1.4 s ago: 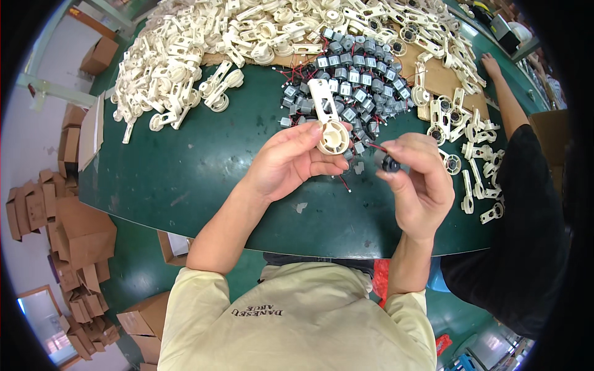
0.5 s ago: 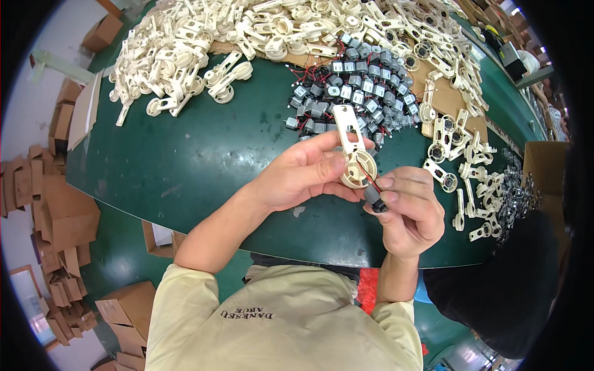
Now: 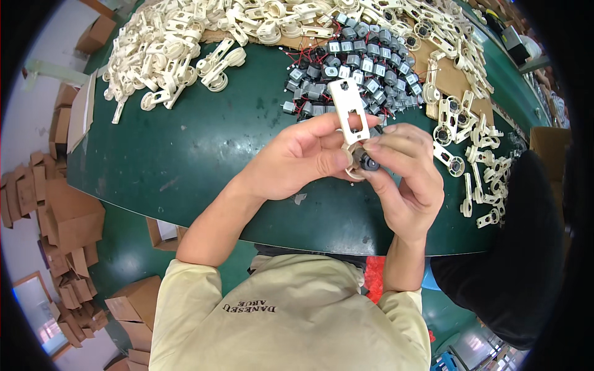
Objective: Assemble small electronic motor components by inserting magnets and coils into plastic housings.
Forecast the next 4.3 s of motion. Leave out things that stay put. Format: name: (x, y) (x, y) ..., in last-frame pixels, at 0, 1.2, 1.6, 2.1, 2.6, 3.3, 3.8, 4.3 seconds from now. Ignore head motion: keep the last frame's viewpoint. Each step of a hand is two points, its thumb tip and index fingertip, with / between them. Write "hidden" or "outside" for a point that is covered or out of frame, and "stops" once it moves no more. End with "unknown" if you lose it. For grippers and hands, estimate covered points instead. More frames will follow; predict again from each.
cream plastic housing: (353, 128) (334, 113) (336, 109) (334, 115) (348, 124) (353, 127) (429, 115) hidden
small gray motor with wires: (366, 160) (334, 139) (337, 137) (338, 140) (340, 146) (341, 149) (424, 131) hidden
cream plastic housing: (226, 63) (226, 63) (226, 63) (226, 63) (226, 63) (226, 63) (227, 70) (228, 77)
left hand: (348, 152)/(366, 113) (338, 140)/(345, 118) (342, 146)/(349, 122) (342, 145)/(346, 119) (346, 153)/(349, 128) (347, 156)/(356, 131) (264, 80)/(256, 61) (220, 88)/(209, 78)
right hand: (360, 174)/(369, 152) (353, 150)/(357, 130) (354, 144)/(352, 131) (353, 143)/(350, 134) (350, 140)/(349, 130) (348, 145)/(344, 134) (433, 128)/(431, 124) (374, 137)/(377, 122)

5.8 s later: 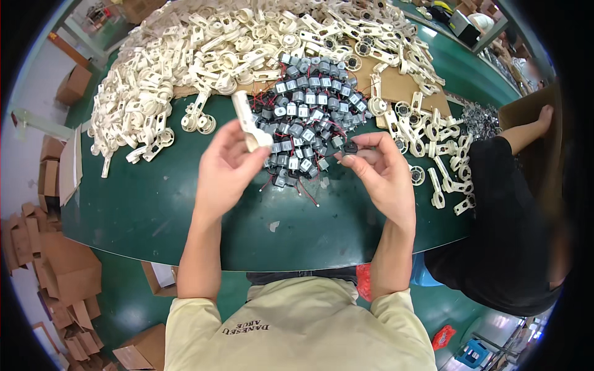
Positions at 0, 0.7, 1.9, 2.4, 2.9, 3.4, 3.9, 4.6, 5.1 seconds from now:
cream plastic housing: (251, 125) (287, 141) (283, 139) (292, 137) (302, 142) (310, 144) (294, 144) (290, 150) (300, 143)
small gray motor with wires: (349, 147) (318, 180) (335, 159) (322, 176) (320, 177) (313, 170) (297, 169) (290, 171) (302, 167)
left hand: (262, 152)/(251, 122) (286, 158)/(298, 141) (290, 165)/(290, 142) (289, 160)/(295, 136) (297, 168)/(299, 137) (299, 178)/(304, 150) (297, 176)/(299, 151) (293, 171)/(298, 148) (297, 166)/(296, 142)
right hand: (348, 160)/(353, 137) (318, 191)/(309, 167) (336, 166)/(336, 147) (322, 185)/(323, 165) (320, 184)/(322, 166) (317, 178)/(319, 163) (313, 174)/(311, 152) (309, 172)/(308, 152) (318, 164)/(315, 150)

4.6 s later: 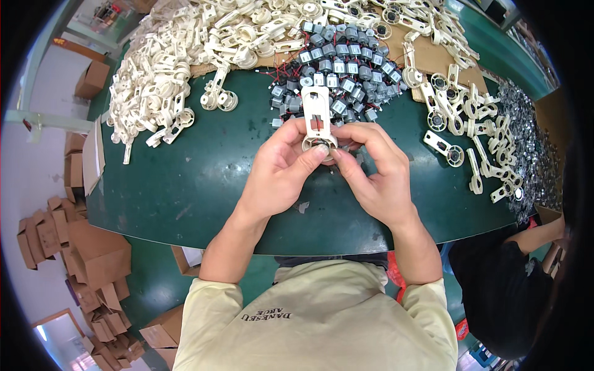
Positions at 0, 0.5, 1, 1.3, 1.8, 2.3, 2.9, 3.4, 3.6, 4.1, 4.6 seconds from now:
cream plastic housing: (317, 125) (329, 117) (364, 111) (385, 108) (418, 104) stops
small gray motor with wires: (319, 148) (332, 144) (365, 133) (385, 127) (416, 117) stops
cream plastic housing: (214, 89) (214, 89) (227, 88) (231, 91) (262, 102) (253, 114) (193, 93) (222, 95) (247, 100) (259, 95) (323, 117)
cream plastic housing: (225, 98) (225, 98) (235, 105) (241, 107) (266, 109) (258, 118) (205, 93) (224, 93) (231, 95) (240, 97) (240, 97)
small gray motor with wires: hidden hidden hidden (341, 140) (335, 144) (344, 146) (351, 141) (359, 134) (357, 132) (362, 135) (355, 163)
left hand: (322, 149)/(327, 124) (326, 143)/(325, 117) (238, 113)/(225, 100) (247, 114)/(230, 101) (265, 124)/(243, 117) (255, 129)/(231, 113) (210, 102)/(193, 108) (227, 111)/(209, 91) (248, 108)/(235, 91) (263, 104)/(269, 93) (304, 131)/(328, 118)
right hand: (340, 151)/(339, 127) (350, 141)/(346, 125) (400, 116)/(399, 110) (343, 149)/(350, 138) (335, 156)/(336, 132) (348, 151)/(340, 135) (354, 152)/(361, 125) (362, 146)/(361, 126) (363, 141)/(359, 115) (365, 145)/(362, 122) (352, 172)/(356, 153)

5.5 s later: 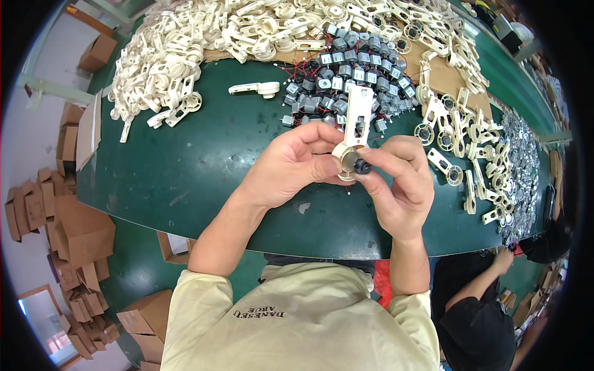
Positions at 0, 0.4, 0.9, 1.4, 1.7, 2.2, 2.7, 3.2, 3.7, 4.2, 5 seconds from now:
cream plastic housing: (355, 133) (352, 125) (337, 121) (340, 118) (342, 118) (328, 121) (335, 119) (342, 127) (345, 128) hidden hidden
cream plastic housing: (255, 89) (255, 89) (255, 89) (255, 89) (255, 89) (255, 89) (255, 89) (255, 89) (255, 89) (255, 86) (301, 100)
small gray motor with wires: (358, 165) (350, 158) (335, 150) (337, 148) (339, 149) (328, 148) (338, 146) (347, 150) (352, 149) hidden hidden
left hand: (333, 159)/(344, 140) (339, 158)/(343, 141) (338, 155)/(344, 128) (340, 159)/(340, 130) (341, 158)/(341, 133) (332, 144)/(335, 127) (340, 151)/(344, 126) (347, 159)/(357, 127) (349, 157)/(347, 112) (276, 93)/(265, 85) (300, 112)/(308, 101)
right hand: (357, 175)/(364, 151) (353, 171)/(355, 148) (348, 165)/(359, 134) (358, 157)/(349, 141) (364, 159)/(349, 141) (353, 162)/(351, 134) (349, 158)/(354, 130) (354, 146)/(350, 135) (360, 145)/(355, 133) (380, 136)/(379, 125) (394, 134)/(393, 121)

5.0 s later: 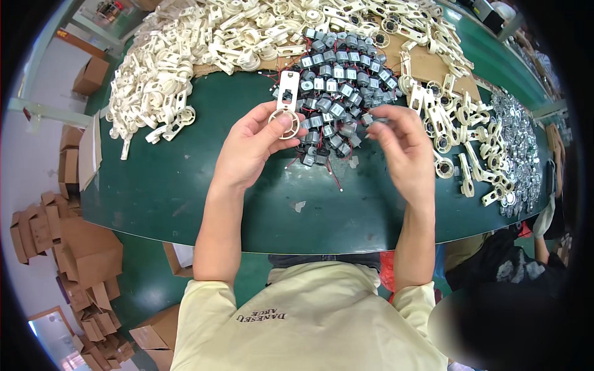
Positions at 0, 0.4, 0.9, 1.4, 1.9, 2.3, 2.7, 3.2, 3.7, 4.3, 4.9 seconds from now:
cream plastic housing: (286, 105) (301, 107) (261, 105) (224, 149) (224, 149) (224, 149) (224, 149) (231, 148) (272, 81) (288, 94) (324, 108)
small gray motor with wires: (368, 120) (384, 122) (339, 130) (318, 129) (359, 126) (368, 132) (382, 119) (372, 102) (374, 93) (347, 146) (341, 141)
left hand: (285, 115)/(293, 105) (284, 119)/(303, 106) (258, 122)/(247, 99) (230, 113)/(230, 97) unknown
right hand: (378, 126)/(376, 114) (383, 133)/(384, 110) (340, 142)/(343, 122) (326, 141)/(322, 120) (360, 131)/(357, 123) (369, 131)/(368, 126) (387, 120)/(384, 114) (367, 103)/(371, 92) (369, 98)/(378, 88) (346, 161)/(349, 127) (337, 156)/(345, 127)

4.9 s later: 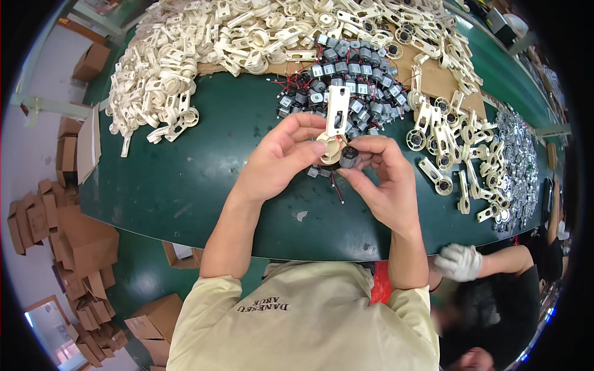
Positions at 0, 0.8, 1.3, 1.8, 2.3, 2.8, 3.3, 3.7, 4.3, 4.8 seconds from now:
cream plastic housing: (335, 126) (345, 128) (345, 132) (355, 151) (346, 139) (343, 125) (350, 126) (335, 126) (330, 126) (335, 128)
small gray motor with wires: (348, 158) (346, 158) (350, 160) (371, 133) (360, 142) (347, 151) (345, 154) (330, 147) (326, 146) (330, 150)
left hand: (317, 144)/(325, 122) (332, 156)/(336, 138) (331, 150)/(340, 141) (347, 129)/(362, 140) (341, 133)/(352, 127) (331, 152)/(336, 135) (335, 164)/(341, 137) (334, 157)/(337, 127) stops
right hand: (343, 172)/(353, 144) (349, 169)/(349, 142) (353, 168)/(349, 146) (385, 143)/(381, 129) (360, 147)/(358, 127) (350, 162)/(360, 137) (348, 164)/(355, 149) (342, 164)/(348, 148) (344, 157)/(348, 138) (345, 155)/(347, 138)

